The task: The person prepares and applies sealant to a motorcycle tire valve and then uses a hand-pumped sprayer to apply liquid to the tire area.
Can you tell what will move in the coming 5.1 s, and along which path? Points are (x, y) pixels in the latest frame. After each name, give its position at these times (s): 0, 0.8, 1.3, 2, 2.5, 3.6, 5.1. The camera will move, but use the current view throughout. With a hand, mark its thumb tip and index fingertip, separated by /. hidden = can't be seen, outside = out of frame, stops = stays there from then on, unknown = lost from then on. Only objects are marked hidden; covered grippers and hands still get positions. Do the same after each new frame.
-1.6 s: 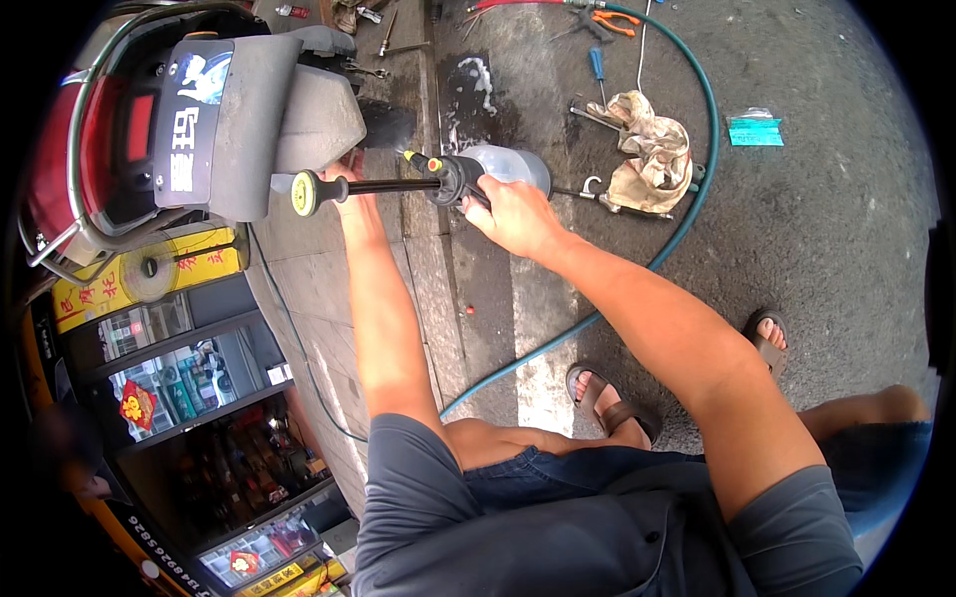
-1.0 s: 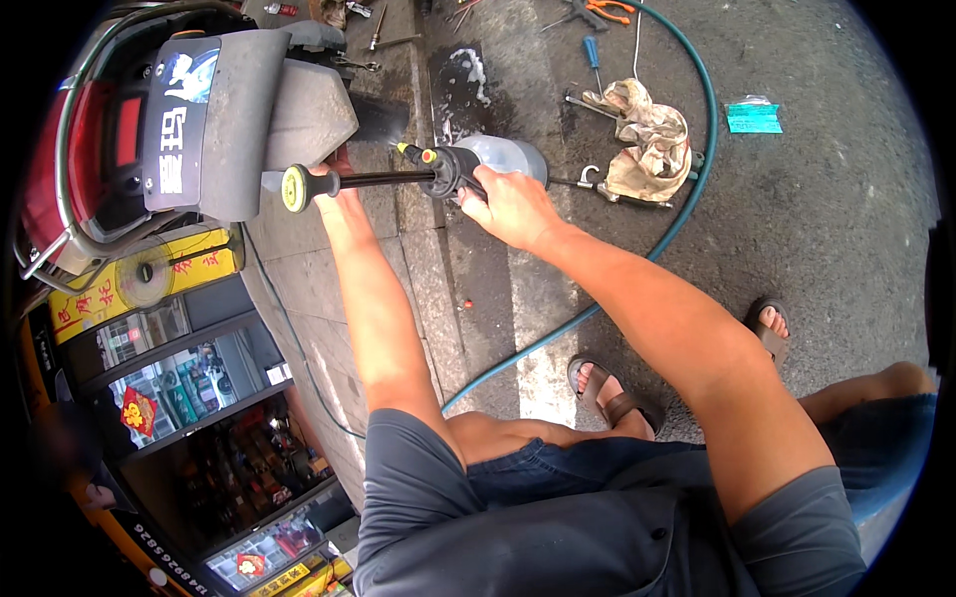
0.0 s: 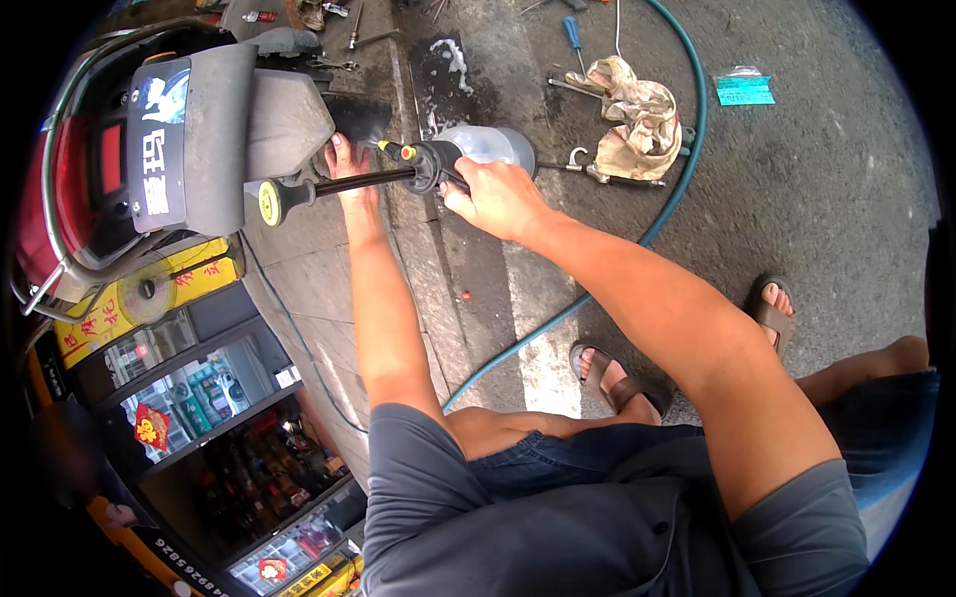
left hand: (331, 137)/(329, 132) (323, 135)/(319, 135) (273, 138)/(283, 129) (298, 136)/(291, 134) (325, 137)/(317, 137) (307, 139)/(303, 135) (266, 149)/(277, 131)

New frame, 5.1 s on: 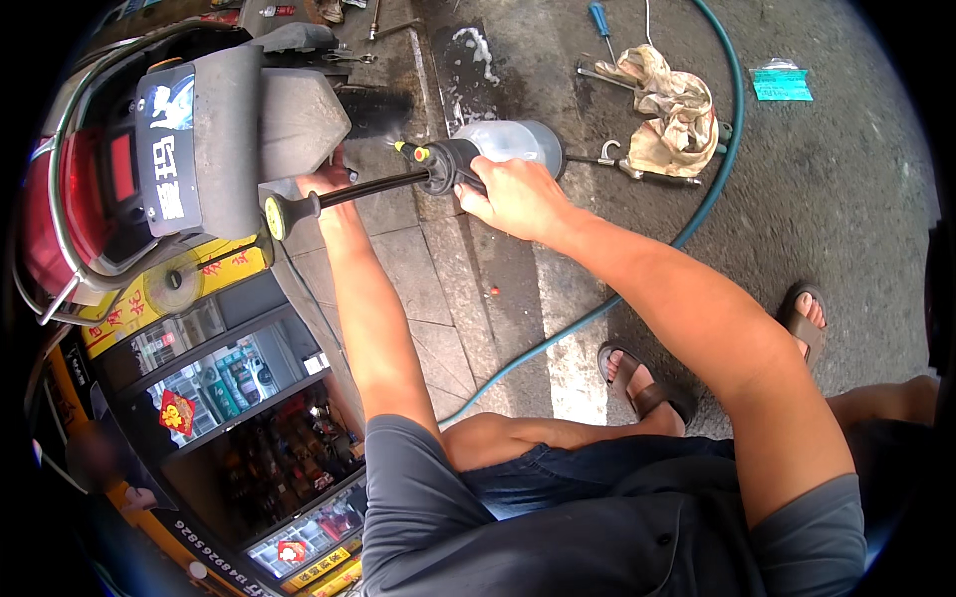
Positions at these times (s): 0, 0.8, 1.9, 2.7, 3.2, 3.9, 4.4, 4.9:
hand-pump pressure sprayer bottle: (478, 160) (477, 183) (422, 233) (417, 234) (418, 232) (419, 226) (418, 227) (427, 231)
scooter rear wheel with black tire: (373, 112) (299, 180) (299, 180) (308, 156) (315, 136) (321, 113) stops
left hand: (289, 143)/(300, 124) (468, 175)/(471, 168) (387, 236)/(424, 221) (387, 237)/(419, 227) (400, 234)/(431, 235) (404, 231)/(438, 229) (412, 232)/(439, 223) (425, 234)/(448, 224)
right hand: (465, 191)/(491, 179) (499, 164)/(521, 174) (464, 143)/(457, 117) (380, 75)/(380, 46) (396, 82)/(391, 49) (403, 80)/(401, 50) (407, 96)/(396, 55) (403, 79)/(402, 56)

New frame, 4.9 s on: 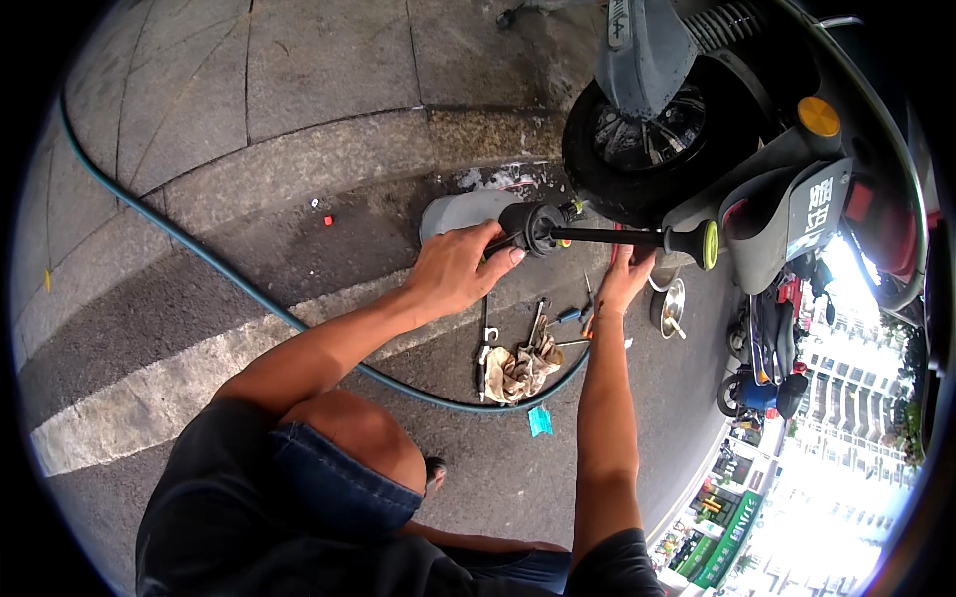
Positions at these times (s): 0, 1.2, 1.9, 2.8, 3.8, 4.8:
hand-pump pressure sprayer bottle: (497, 222) (535, 304) (592, 265) (588, 257) (588, 251) (585, 248)
scooter rear wheel with black tire: (650, 128) (650, 128) (650, 128) (634, 153) (648, 176) (657, 197)
left hand: (521, 254)/(495, 245) (388, 242)/(393, 228) (535, 194)/(542, 159) (594, 153)/(590, 116) (587, 184)/(596, 134) (632, 161)/(624, 110)
right hand: (625, 238)/(634, 235) (601, 333)/(559, 331) (646, 279)/(621, 267) (641, 278)/(621, 264) (643, 270)/(622, 261) (642, 267)/(621, 256)

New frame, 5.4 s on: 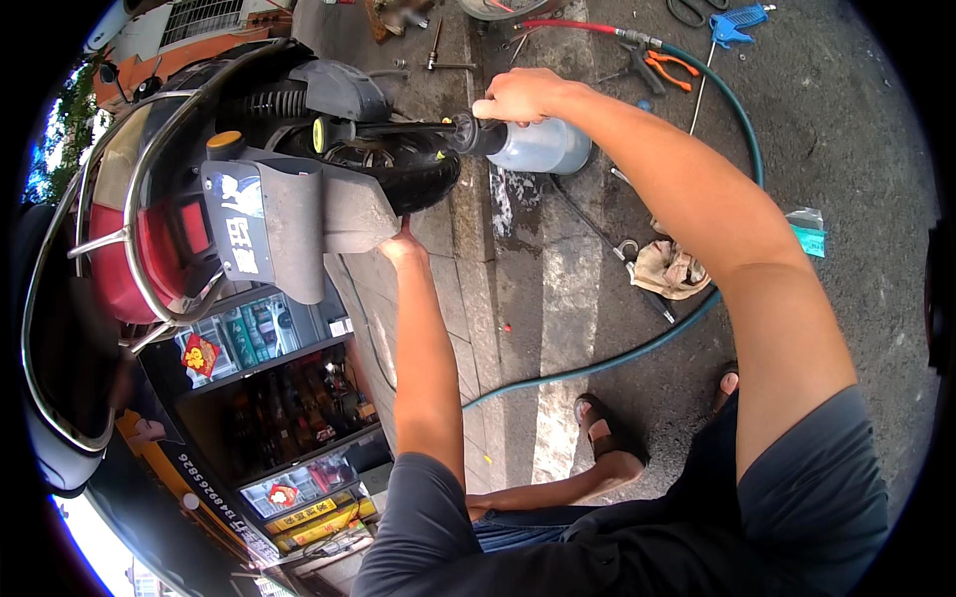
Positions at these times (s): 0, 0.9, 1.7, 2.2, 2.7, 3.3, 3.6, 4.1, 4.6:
hand-pump pressure sprayer bottle: (518, 143) (541, 61) (525, 48) stops
scooter rear wheel with black tire: (388, 164) (437, 157) stops
teal air hose with red end: (597, 367) (597, 367) (597, 367) (680, 334) (635, 290) (355, 434) (336, 504) (308, 486) (269, 206)
stained beige rag: (669, 269) (669, 269) (729, 159) (747, 121) stops
long metal tool with black grip: (635, 276) (635, 276) (693, 200) (690, 177) (690, 177) (690, 177) (690, 177) (690, 177) hidden
left hand: (376, 215)/(376, 208) (612, 309)/(608, 305) (721, 226)/(688, 180) (669, 350)/(661, 333) (618, 322)/(620, 299) (433, 430)/(441, 403) (342, 512)/(344, 496) (305, 507)/(300, 496) (338, 498)/(333, 493)
right hand: (478, 109)/(518, 119) (485, 27)/(511, 10) (720, 105)/(711, 89) (723, 269)/(720, 249) (756, 137)/(750, 130) (378, 228)/(334, 199) (357, 480)/(340, 461) (325, 490)/(326, 478) (449, 360)/(479, 342)

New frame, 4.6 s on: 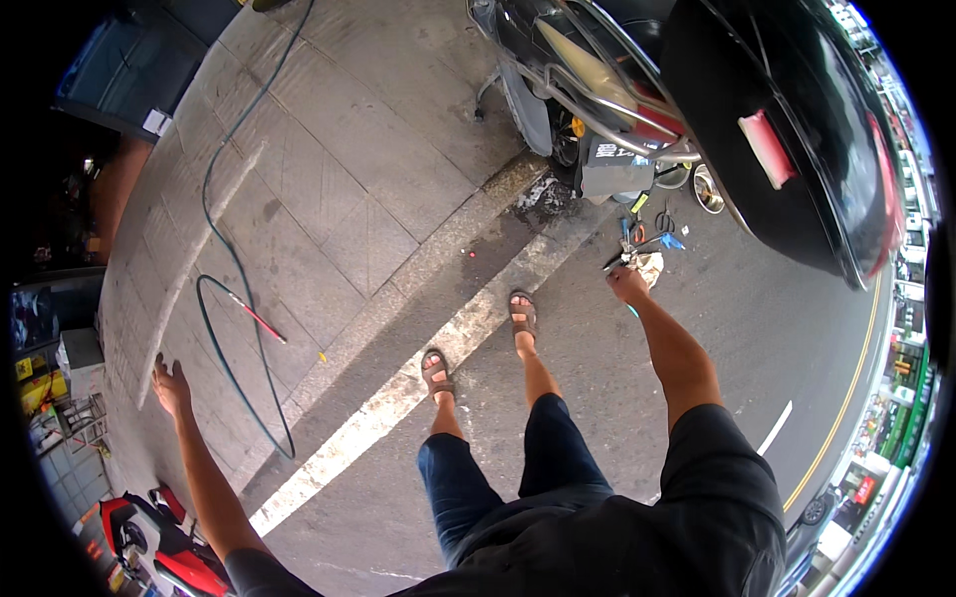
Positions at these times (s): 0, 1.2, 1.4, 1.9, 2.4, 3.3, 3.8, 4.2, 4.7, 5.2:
left hand: (183, 358)/(171, 347) (382, 366)/(384, 366) (273, 339)/(278, 339) (249, 178)/(246, 181) (241, 174)/(242, 193) outside outside unknown
right hand: (612, 278)/(615, 278) (667, 299)/(666, 297) (574, 270)/(573, 274) (448, 69)/(451, 80) unknown

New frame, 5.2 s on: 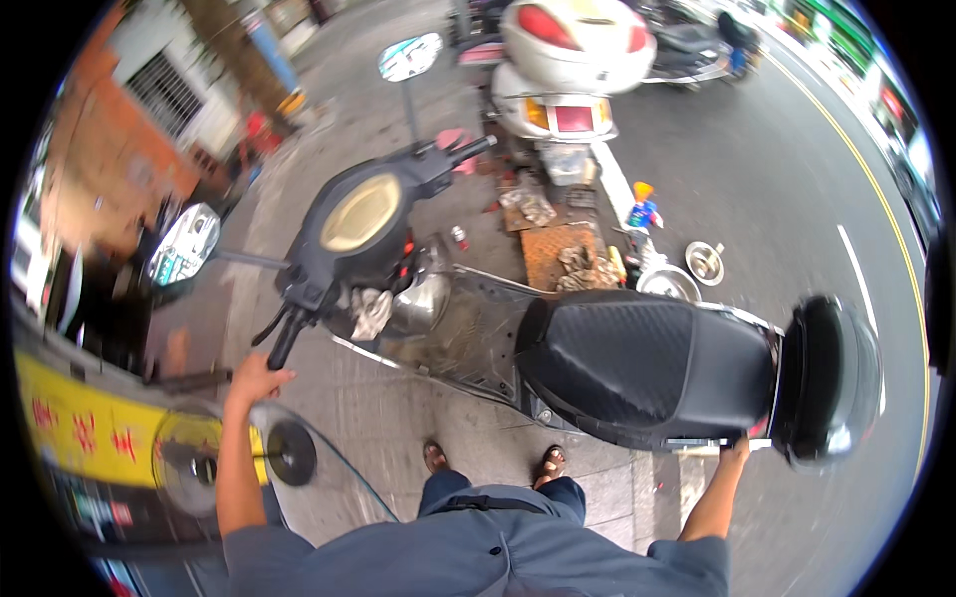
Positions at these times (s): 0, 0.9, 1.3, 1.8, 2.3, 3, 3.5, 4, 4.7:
black scooter with top box: (545, 351) (545, 351) (536, 335) (523, 334) (600, 372) (558, 356) (576, 363) (618, 372) (690, 410)
left hand: (291, 372)/(278, 377) (291, 335)/(282, 332) (284, 337)/(272, 327) (272, 331)/(261, 323) (357, 317)/(355, 309) (387, 313)/(383, 312) (390, 329)/(381, 333) (397, 388)/(382, 397) (557, 508)/(551, 513)
right hand: (746, 424)/(742, 419) (744, 420)/(737, 418) (746, 413)/(737, 411) (730, 421)/(721, 419) (704, 424)/(698, 429) (660, 440)/(651, 447) (686, 450)/(681, 458) (729, 458)/(720, 465) (799, 474)/(793, 481)

